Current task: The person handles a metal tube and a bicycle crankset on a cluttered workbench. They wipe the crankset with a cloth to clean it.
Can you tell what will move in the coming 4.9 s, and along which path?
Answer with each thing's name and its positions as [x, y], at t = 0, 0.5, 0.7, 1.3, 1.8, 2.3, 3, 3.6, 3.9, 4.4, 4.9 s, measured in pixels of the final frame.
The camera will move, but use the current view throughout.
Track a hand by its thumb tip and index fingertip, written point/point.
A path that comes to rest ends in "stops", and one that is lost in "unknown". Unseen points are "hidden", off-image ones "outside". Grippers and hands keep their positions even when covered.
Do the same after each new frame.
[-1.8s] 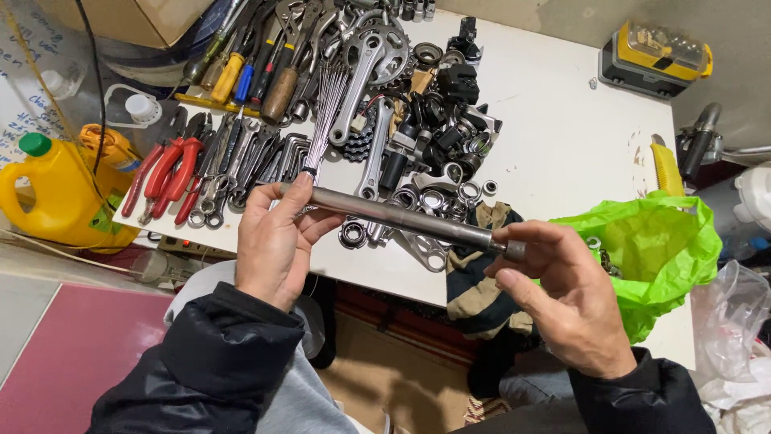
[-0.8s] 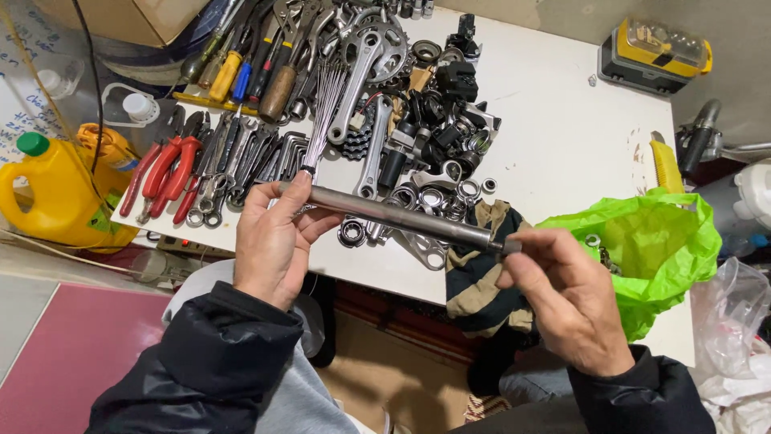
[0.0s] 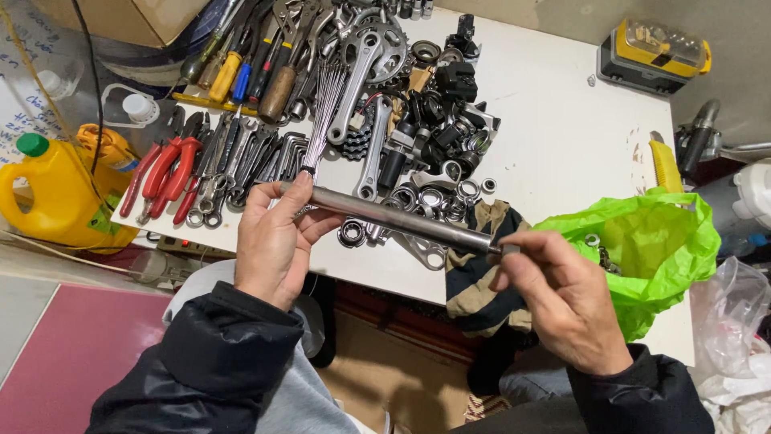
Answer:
right hand: [509, 262]/[501, 254] [513, 255]/[499, 273] [500, 277]/[507, 242] [508, 264]/[500, 251] [493, 284]/[499, 243] [506, 262]/[489, 277] [498, 276]/[494, 264] [504, 277]/[503, 262] [490, 283]/[497, 257] stops

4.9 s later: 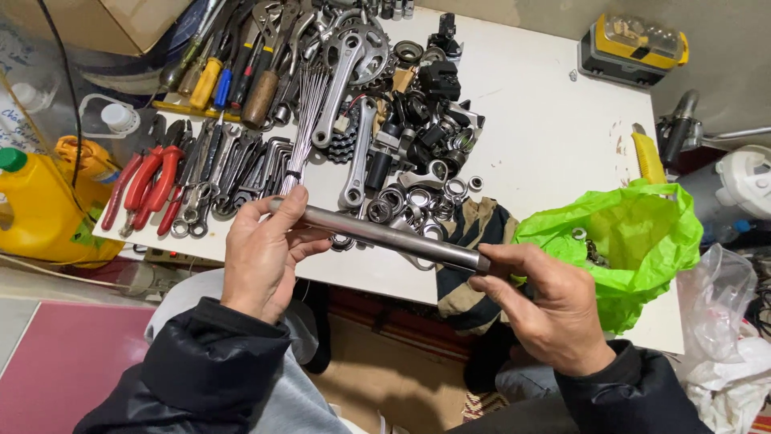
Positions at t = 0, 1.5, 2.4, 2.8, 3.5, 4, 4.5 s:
slotted metal tube with end nut: [379, 234] [460, 270] [503, 271] [514, 209] [534, 199] stops
green plastic bag of small parts: [617, 247] [617, 247] [617, 247] [617, 247] [615, 251] [597, 252] [599, 255]
left hand: [298, 191]/[285, 204] [384, 272]/[388, 284] [490, 318]/[485, 308] [541, 222]/[537, 220] [569, 223]/[551, 224] [580, 219]/[568, 213] [583, 216]/[567, 212]
right hand: [477, 282]/[484, 253] [563, 260]/[576, 217] [558, 257]/[562, 218] [675, 233]/[676, 208] [626, 295]/[646, 249] [625, 282]/[614, 267] [586, 260]/[593, 265]

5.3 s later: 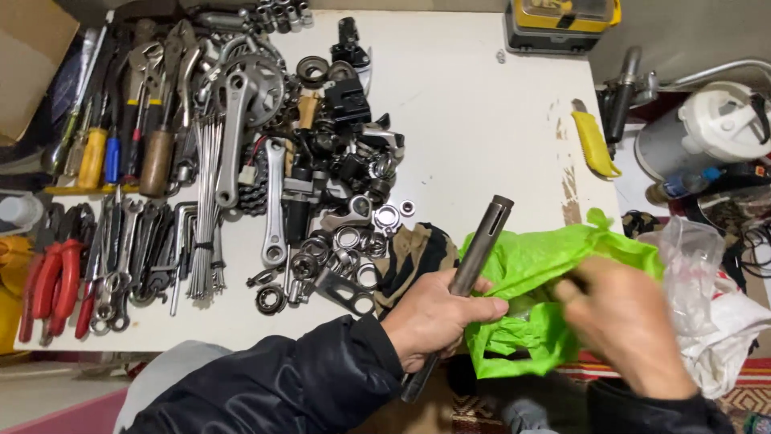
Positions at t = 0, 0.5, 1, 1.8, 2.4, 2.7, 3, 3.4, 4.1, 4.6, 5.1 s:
slotted metal tube with end nut: [459, 293] [394, 301] [340, 296] [354, 274] [355, 268] [353, 268] [353, 264] [354, 262] [356, 263] [359, 266] [366, 268]
green plastic bag of small parts: [548, 292] [526, 278] stops
small round metal nut: [407, 209] [407, 206] [407, 204] [409, 246] [413, 240] [414, 241] [418, 244] [415, 243] [418, 243] stops
left hand: [506, 306]/[490, 293] [428, 291]/[429, 291] [368, 273]/[371, 269] [390, 240]/[395, 259] [402, 241]/[401, 254] [399, 244]/[398, 252] [399, 248]/[406, 242] [397, 252]/[408, 237] [401, 253]/[405, 241] [402, 255]/[411, 243] [404, 249]/[413, 246]
right hand: [556, 288]/[566, 294] [421, 227]/[425, 213] [399, 213]/[404, 202] [415, 256]/[398, 236] [417, 252]/[401, 231] [419, 254]/[405, 229] [423, 259]/[418, 231] [415, 262]/[425, 215] [419, 260]/[429, 212] [419, 262]/[434, 216] [412, 261]/[433, 215]

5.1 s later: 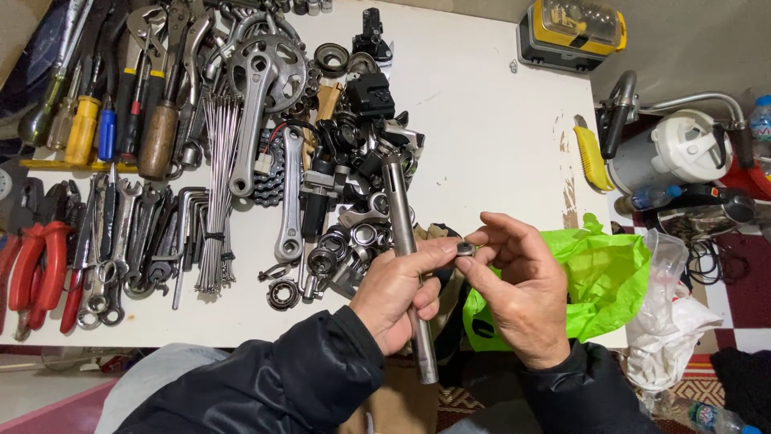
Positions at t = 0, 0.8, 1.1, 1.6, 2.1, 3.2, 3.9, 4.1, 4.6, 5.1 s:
slotted metal tube with end nut: [408, 266] [410, 264] [409, 265] [412, 267] [411, 269] [416, 275] [426, 277] [438, 288] [460, 301] [452, 295]
small round metal nut: [465, 248] [461, 251] [460, 254] [463, 258] [459, 257] [459, 258] [531, 231] [596, 227] [566, 273] hidden
left hand: [452, 249]/[455, 247] [452, 248]/[452, 241] [453, 252]/[450, 241] [455, 255]/[453, 247] [450, 254]/[447, 248] [449, 252]/[450, 256] [454, 258]/[452, 260] [461, 270]/[456, 273] [468, 282]/[464, 275] [463, 277]/[464, 273]
right hand: [461, 262]/[483, 218] [458, 261]/[459, 238] [455, 268]/[459, 238] [452, 263]/[464, 246] [447, 264]/[459, 242] [445, 268]/[458, 247] [513, 245]/[528, 217] [577, 236]/[596, 216] [554, 287]/[564, 264] [543, 274]/[564, 278]

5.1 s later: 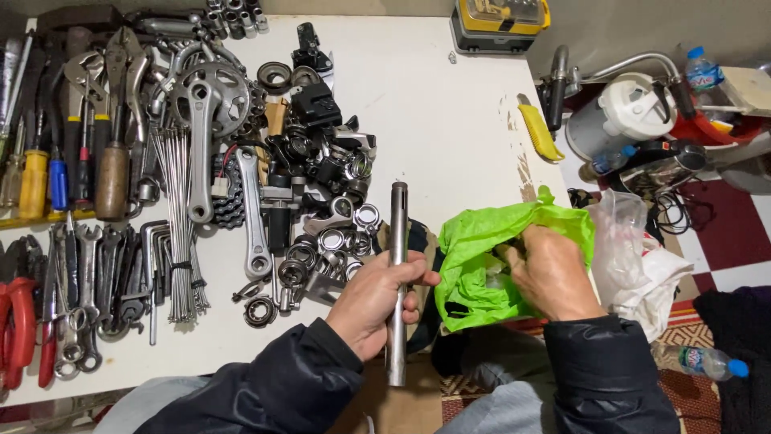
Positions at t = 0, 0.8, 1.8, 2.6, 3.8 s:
slotted metal tube with end nut: [398, 282] [412, 258] [467, 84] [445, 66] [448, 68]
green plastic bag of small parts: [508, 259] [487, 257] [487, 257] [487, 257] [498, 257]
left hand: [422, 265]/[424, 261] [437, 256]/[442, 266] [443, 276]/[443, 277] [439, 267]/[434, 266] [447, 283]/[447, 279]
right hand: [507, 250]/[527, 251] [431, 336]/[432, 302] [467, 102]/[482, 120] [443, 96]/[455, 100] [502, 327]/[467, 214]

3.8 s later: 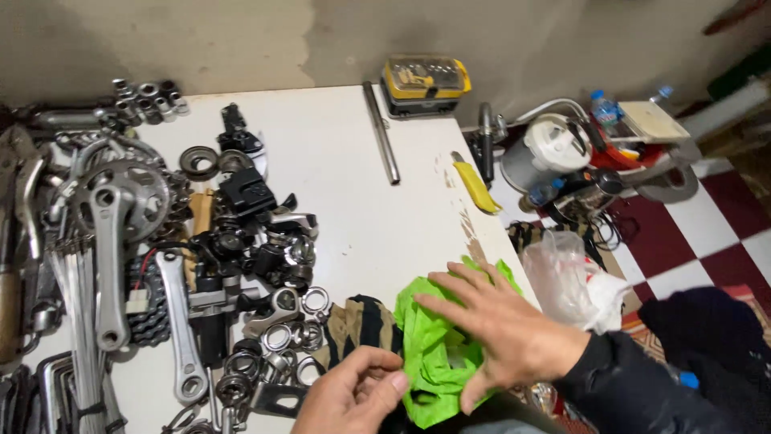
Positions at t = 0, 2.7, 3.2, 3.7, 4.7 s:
black and tan striped cloth: [359, 338] [359, 338] [359, 338] [376, 337] [438, 296]
right hand: [466, 419]/[415, 297] [472, 244]/[466, 242] [616, 267]/[620, 242] [387, 400]/[384, 325] [432, 320]/[431, 290]

